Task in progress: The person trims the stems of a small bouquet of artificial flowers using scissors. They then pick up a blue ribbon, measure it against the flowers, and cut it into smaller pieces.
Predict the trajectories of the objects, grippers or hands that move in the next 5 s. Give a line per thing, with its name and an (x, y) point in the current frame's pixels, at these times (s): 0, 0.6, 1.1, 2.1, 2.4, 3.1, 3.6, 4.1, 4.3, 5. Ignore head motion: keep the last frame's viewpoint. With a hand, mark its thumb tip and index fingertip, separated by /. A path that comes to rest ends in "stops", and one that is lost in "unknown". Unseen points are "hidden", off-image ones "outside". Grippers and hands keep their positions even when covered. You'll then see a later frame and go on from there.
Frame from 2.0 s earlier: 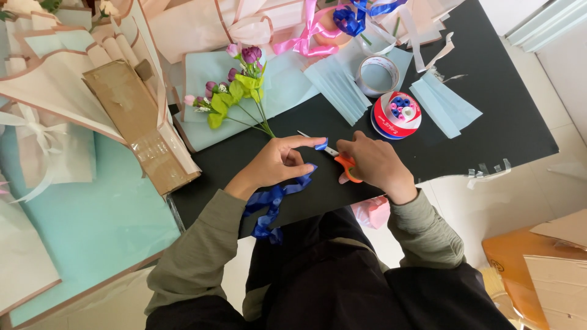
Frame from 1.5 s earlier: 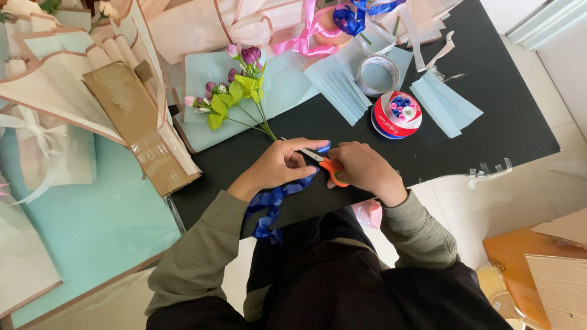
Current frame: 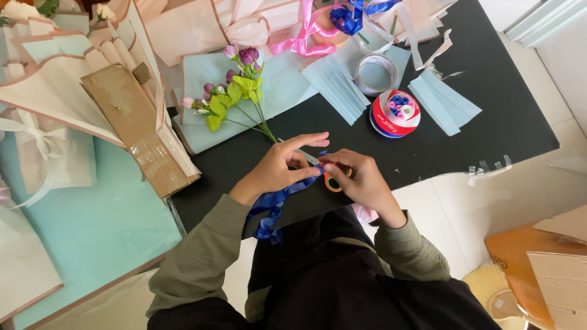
orange-handled scissors: (327, 169) (327, 169) (327, 169) (352, 179) (356, 188) (356, 184) (352, 182) stops
left hand: (319, 172)/(327, 133) (318, 168)/(325, 141) (317, 164)/(323, 157) (311, 157)/(318, 139) (308, 154)/(314, 135) (308, 157)/(314, 138) stops
right hand: (326, 165)/(320, 160) (323, 163)/(324, 147) (329, 156)/(334, 134) (369, 193)/(353, 178) (377, 206)/(356, 188) (361, 214)/(352, 185) (358, 210)/(347, 180) (355, 206)/(343, 176) stops

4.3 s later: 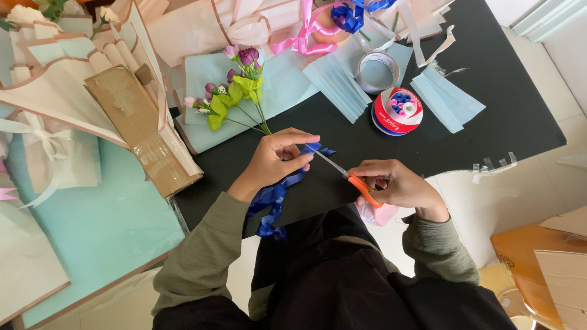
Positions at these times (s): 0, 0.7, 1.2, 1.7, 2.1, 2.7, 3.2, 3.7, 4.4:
orange-handled scissors: (351, 178) (353, 178) (354, 178) (354, 180) (355, 175) (325, 164) (331, 167) stops
small blue ribbon piece: hidden hidden hidden (314, 144) (314, 139) (317, 142) (320, 147) (340, 146) hidden
left hand: (311, 157)/(318, 138) (311, 157)/(318, 138) (312, 158)/(319, 138) (312, 157)/(318, 138) (311, 154)/(318, 132) (313, 159)/(321, 136) (317, 163)/(325, 140) (315, 158)/(322, 134) (320, 166)/(333, 142)
right hand: (358, 202)/(346, 173) (359, 202)/(347, 171) (358, 203)/(347, 172) (362, 204)/(349, 176) (371, 195)/(352, 169) (335, 183)/(327, 169) (326, 152)/(324, 149) (349, 148)/(346, 145) (325, 167)/(321, 159)

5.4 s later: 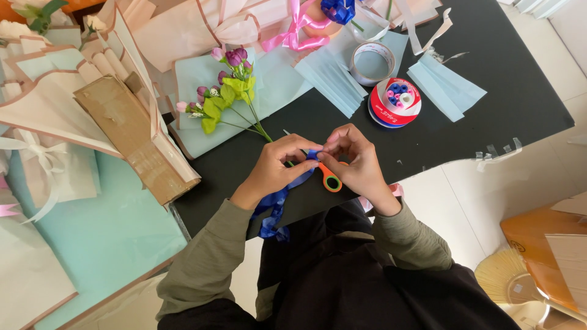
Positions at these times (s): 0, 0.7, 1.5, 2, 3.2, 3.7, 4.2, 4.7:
orange-handled scissors: (326, 171) (323, 166) (357, 185) (360, 190) (357, 184) stops
left hand: (319, 164)/(321, 145) (314, 159)/(318, 141) (306, 152)/(313, 138) (306, 155)/(314, 140) (312, 165)/(321, 151) stops
right hand: (318, 157)/(326, 143) (337, 183)/(337, 168) (374, 204)/(361, 188) (368, 216)/(362, 195) (370, 205)/(360, 187) (368, 206)/(360, 187) (366, 208)/(361, 188) (370, 204)/(361, 187)

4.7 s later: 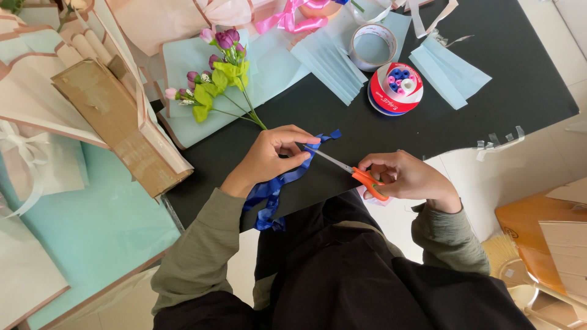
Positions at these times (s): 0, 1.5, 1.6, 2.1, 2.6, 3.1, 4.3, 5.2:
orange-handled scissors: (356, 173) (358, 172) (358, 172) (357, 172) (332, 158) (326, 161) stops
small blue ribbon piece: hidden hidden hidden (314, 142) (317, 139) (321, 138) (339, 135) (341, 135)
left hand: (310, 154)/(319, 140) (310, 155)/(319, 139) (309, 155)/(319, 139) (309, 155)/(319, 137) (308, 156)/(319, 133) (312, 160)/(323, 134) (313, 158)/(320, 127) (317, 157)/(323, 135)
right hand: (369, 195)/(360, 177) (375, 189)/(358, 174) (377, 188)/(359, 174) (381, 187)/(361, 174) (348, 174)/(342, 156) (332, 153)/(330, 140) (348, 140)/(343, 136) (319, 150)/(320, 146)

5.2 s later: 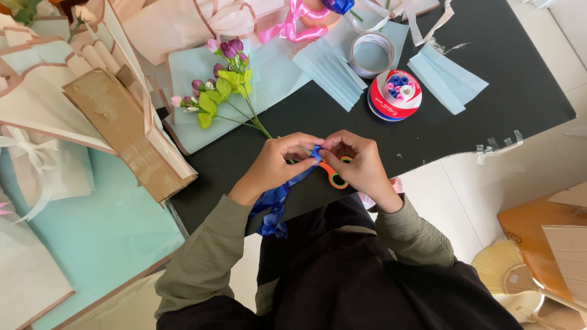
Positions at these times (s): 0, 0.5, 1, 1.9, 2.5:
orange-handled scissors: (327, 167) (327, 167) (326, 165) (359, 178) (354, 174)
left hand: (318, 162)/(323, 140) (315, 157)/(321, 141) (313, 157)/(319, 142) (302, 147)/(308, 132) (307, 154)/(313, 138)
right hand: (320, 155)/(321, 151) (338, 170)/(338, 161) (339, 178)/(337, 163) (369, 199)/(358, 180) (371, 192)/(357, 176)

